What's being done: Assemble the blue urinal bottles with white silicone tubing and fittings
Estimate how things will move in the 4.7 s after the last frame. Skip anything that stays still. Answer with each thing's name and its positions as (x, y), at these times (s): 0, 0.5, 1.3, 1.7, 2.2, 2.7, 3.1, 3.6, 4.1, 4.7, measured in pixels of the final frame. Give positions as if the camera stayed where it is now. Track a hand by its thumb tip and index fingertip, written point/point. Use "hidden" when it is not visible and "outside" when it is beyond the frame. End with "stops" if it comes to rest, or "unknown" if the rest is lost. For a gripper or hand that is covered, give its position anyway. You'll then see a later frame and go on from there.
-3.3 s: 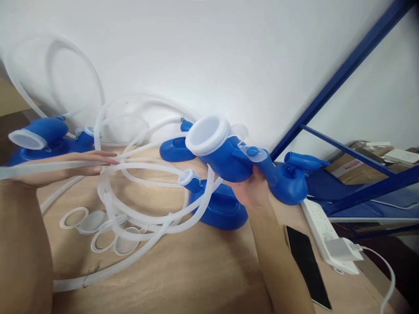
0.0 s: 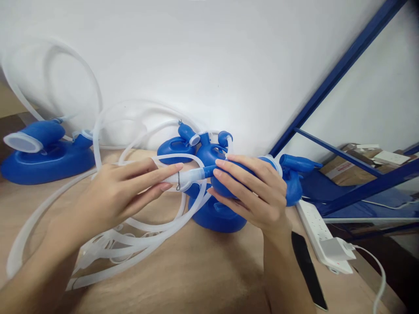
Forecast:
blue urinal funnel with handle and white rim: (237, 177) (227, 183) (215, 190) (211, 202) (228, 170) (219, 178) (220, 180) (216, 181) (216, 182) (217, 178)
white silicone tube with metal clip: (151, 228) (152, 228) (144, 231) (137, 182) (132, 181) (125, 184) (124, 183) (117, 187) (119, 187) (110, 195)
left hand: (165, 182)/(182, 165) (177, 186)/(183, 183) (174, 188)/(170, 193) (186, 199)/(169, 212) (181, 171)/(180, 176) (186, 171)/(182, 196) (188, 180)/(173, 202) (187, 183)/(176, 207) (188, 176)/(184, 195) (190, 174)/(179, 195)
right hand: (216, 182)/(212, 175) (203, 203)/(201, 187) (227, 181)/(232, 183) (222, 204)/(222, 208) (245, 157)/(247, 164) (237, 167)/(240, 176) (238, 179)/(242, 183) (232, 167)/(232, 174) (236, 171)/(238, 183) (237, 170)/(238, 177)

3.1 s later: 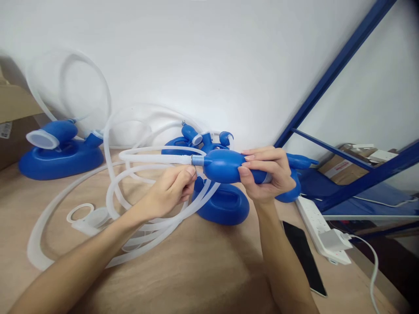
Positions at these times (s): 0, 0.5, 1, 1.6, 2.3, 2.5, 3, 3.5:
blue urinal funnel with handle and white rim: (225, 166) (220, 168) (221, 167) (221, 166) (219, 163) (225, 163) (220, 170) (236, 184)
white silicone tube with metal clip: (141, 169) (136, 171) (136, 173) (130, 178) (132, 176) (140, 150) (141, 149) (149, 175)
left hand: (195, 168)/(182, 188) (195, 170)/(185, 192) (195, 165)/(191, 183) (198, 161)/(188, 181) (196, 158)/(192, 174) (175, 138)/(182, 151) (179, 143)/(188, 157) (200, 191)/(202, 174)
right hand: (239, 164)/(243, 167) (234, 155)/(235, 161) (238, 158)/(240, 167) (239, 157)/(240, 164) (234, 153)/(235, 158) (240, 152)/(240, 153) (226, 186)/(224, 161) (236, 196)/(230, 164)

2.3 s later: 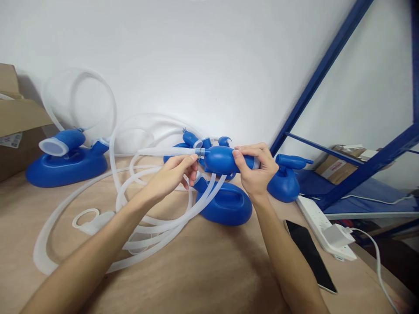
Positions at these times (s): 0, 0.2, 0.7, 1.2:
blue urinal funnel with handle and white rim: (223, 160) (228, 160) (223, 169) (238, 183)
white silicone tube with metal clip: (144, 174) (151, 150) (150, 150) (155, 177)
left hand: (201, 156)/(198, 172) (182, 139)/(188, 151) (185, 144)/(193, 157) (205, 191)/(205, 175)
right hand: (236, 150)/(237, 155) (241, 149)/(241, 150) (230, 184)/(225, 161) (239, 194)/(231, 164)

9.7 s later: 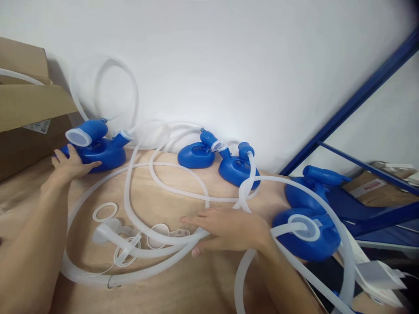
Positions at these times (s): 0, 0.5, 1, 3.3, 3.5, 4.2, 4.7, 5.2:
blue urinal bottle with funnel: (308, 194) (308, 194) (308, 194) (285, 174) (247, 177) (195, 179) (186, 172) (181, 183)
white plastic ring: (105, 212) (105, 212) (105, 212) (105, 212) (105, 212) (105, 212) (117, 209) (139, 179)
white silicone tube with metal clip: (116, 280) (115, 280) (119, 275) (134, 281) stops
right hand: (189, 253)/(178, 218) (190, 261)/(185, 233) (190, 228)/(189, 225) (302, 160)/(307, 164) (260, 162)/(262, 164) (201, 166)/(203, 165) (191, 162)/(195, 159) (184, 171)/(195, 152)

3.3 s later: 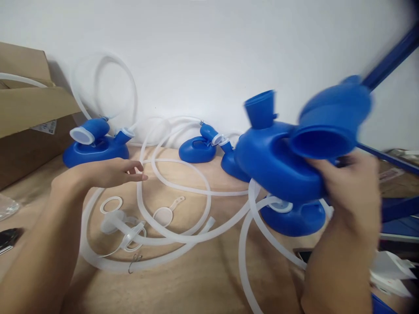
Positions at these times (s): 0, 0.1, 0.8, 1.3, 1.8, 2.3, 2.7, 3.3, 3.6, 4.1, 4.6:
blue urinal bottle with funnel: (283, 164) (243, 168) (196, 173) (186, 167) (181, 177) (186, 183) (188, 188) stops
white plastic ring: (111, 205) (111, 205) (111, 205) (120, 202) (138, 174) (164, 157) (169, 156) stops
white silicone tube with metal clip: (136, 266) (136, 266) (136, 266) (136, 266) (136, 266) (136, 266) (136, 266) (136, 266) (136, 266) (136, 266) (145, 269)
left hand: (146, 174)/(140, 171) (149, 177)/(146, 167) (116, 203)/(123, 187) (124, 210)/(117, 212) (144, 166)/(144, 165) (160, 149)/(172, 148) (170, 150)/(174, 142) (178, 160)/(176, 142) (165, 203)/(162, 196) (143, 227)/(158, 235) (145, 239)/(163, 234)
right hand: (301, 148)/(307, 153) (255, 153)/(259, 155) (200, 160)/(203, 159) (190, 156)/(194, 154) (183, 166)/(194, 146) (179, 163)/(191, 144) (176, 164)/(191, 143) (177, 167)/(189, 142) stops

